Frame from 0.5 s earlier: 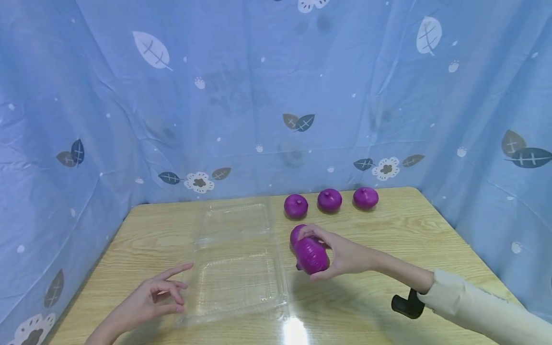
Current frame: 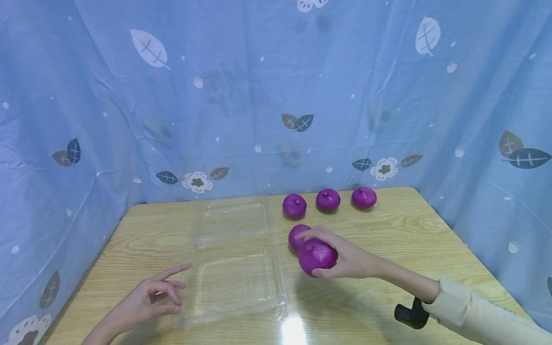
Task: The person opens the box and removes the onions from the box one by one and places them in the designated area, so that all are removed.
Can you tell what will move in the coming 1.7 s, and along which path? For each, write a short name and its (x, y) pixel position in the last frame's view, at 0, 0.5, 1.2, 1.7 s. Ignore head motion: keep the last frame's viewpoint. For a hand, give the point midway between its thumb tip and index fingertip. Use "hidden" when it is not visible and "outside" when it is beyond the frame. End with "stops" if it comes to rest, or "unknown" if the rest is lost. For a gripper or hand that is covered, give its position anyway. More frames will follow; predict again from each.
purple onion: (317, 258) (326, 253) (350, 250) (346, 234)
right hand: (308, 259) (325, 257) (355, 259) (345, 239)

